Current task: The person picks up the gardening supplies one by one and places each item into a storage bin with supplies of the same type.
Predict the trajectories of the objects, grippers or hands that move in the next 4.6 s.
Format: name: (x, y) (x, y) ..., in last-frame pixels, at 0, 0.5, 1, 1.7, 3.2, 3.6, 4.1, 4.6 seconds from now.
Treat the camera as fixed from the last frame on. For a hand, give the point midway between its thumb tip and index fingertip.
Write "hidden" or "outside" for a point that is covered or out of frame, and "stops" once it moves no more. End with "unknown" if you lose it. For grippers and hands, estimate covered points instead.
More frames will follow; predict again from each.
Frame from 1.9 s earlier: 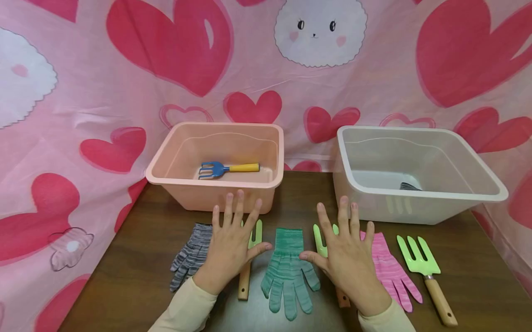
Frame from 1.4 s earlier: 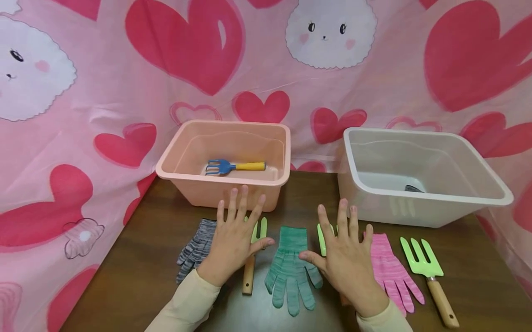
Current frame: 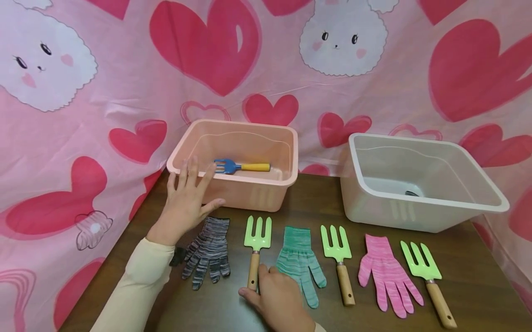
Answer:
green garden fork with wooden handle: (256, 250) (256, 250) (256, 246) (268, 238) (289, 228) (294, 185) (286, 176) (281, 168)
left hand: (217, 183) (193, 154) (189, 152) stops
right hand: (248, 290) (247, 289) (249, 286) (281, 263) (317, 231) (321, 192) (312, 181) (304, 170)

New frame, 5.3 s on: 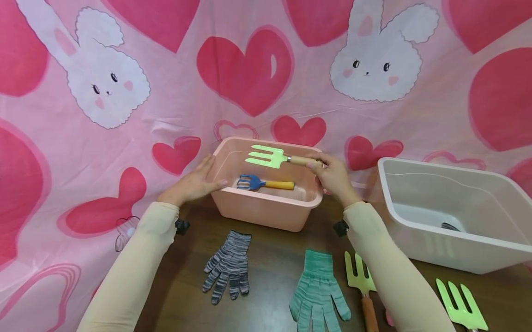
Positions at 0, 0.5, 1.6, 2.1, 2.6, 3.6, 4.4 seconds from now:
green garden fork with wooden handle: (284, 159) (273, 154) (268, 157) (268, 158) (267, 159) (295, 198) (295, 198)
right hand: (306, 161) (295, 153) (286, 153) (285, 154) (283, 154) (292, 156) (329, 193)

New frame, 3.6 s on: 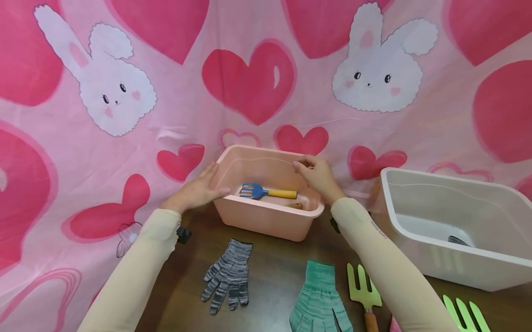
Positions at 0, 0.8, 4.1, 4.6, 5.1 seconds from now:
green garden fork with wooden handle: (367, 305) (367, 305) hidden (379, 275) (386, 259)
right hand: (294, 164) (330, 201) unknown

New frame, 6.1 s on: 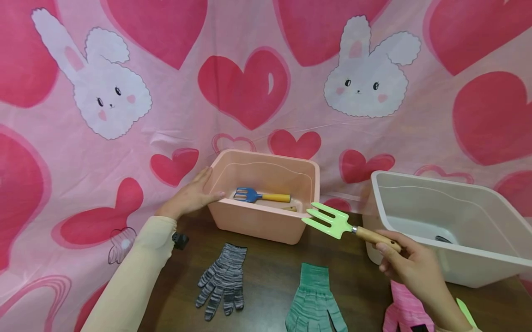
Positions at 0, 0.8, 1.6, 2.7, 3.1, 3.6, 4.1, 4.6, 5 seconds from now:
green garden fork with wooden handle: (352, 229) (331, 215) (318, 204) (294, 191) (280, 185) (269, 180) (261, 179) (256, 189) (254, 194)
right hand: (378, 241) (353, 228) (335, 216) (313, 197) (299, 189) (287, 183) (276, 185) (271, 192) (270, 196)

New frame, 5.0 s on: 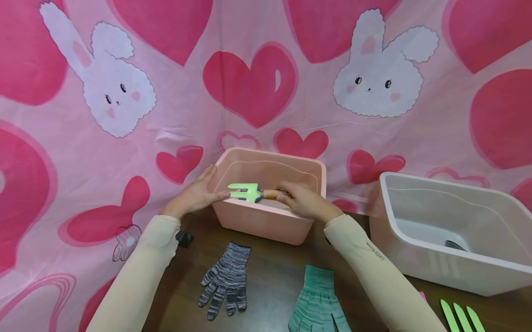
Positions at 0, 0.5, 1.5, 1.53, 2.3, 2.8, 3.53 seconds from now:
right hand: (275, 196) (273, 199) (274, 197) (273, 196) (278, 193) (309, 207) (354, 259)

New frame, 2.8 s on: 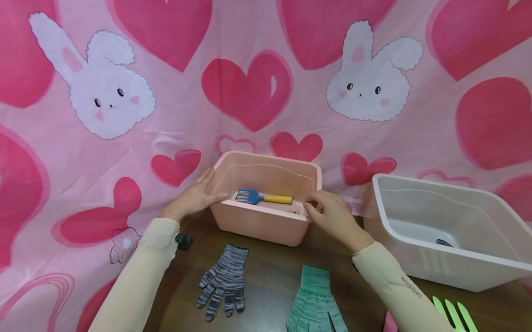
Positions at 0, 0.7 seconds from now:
right hand: (304, 208) (348, 258)

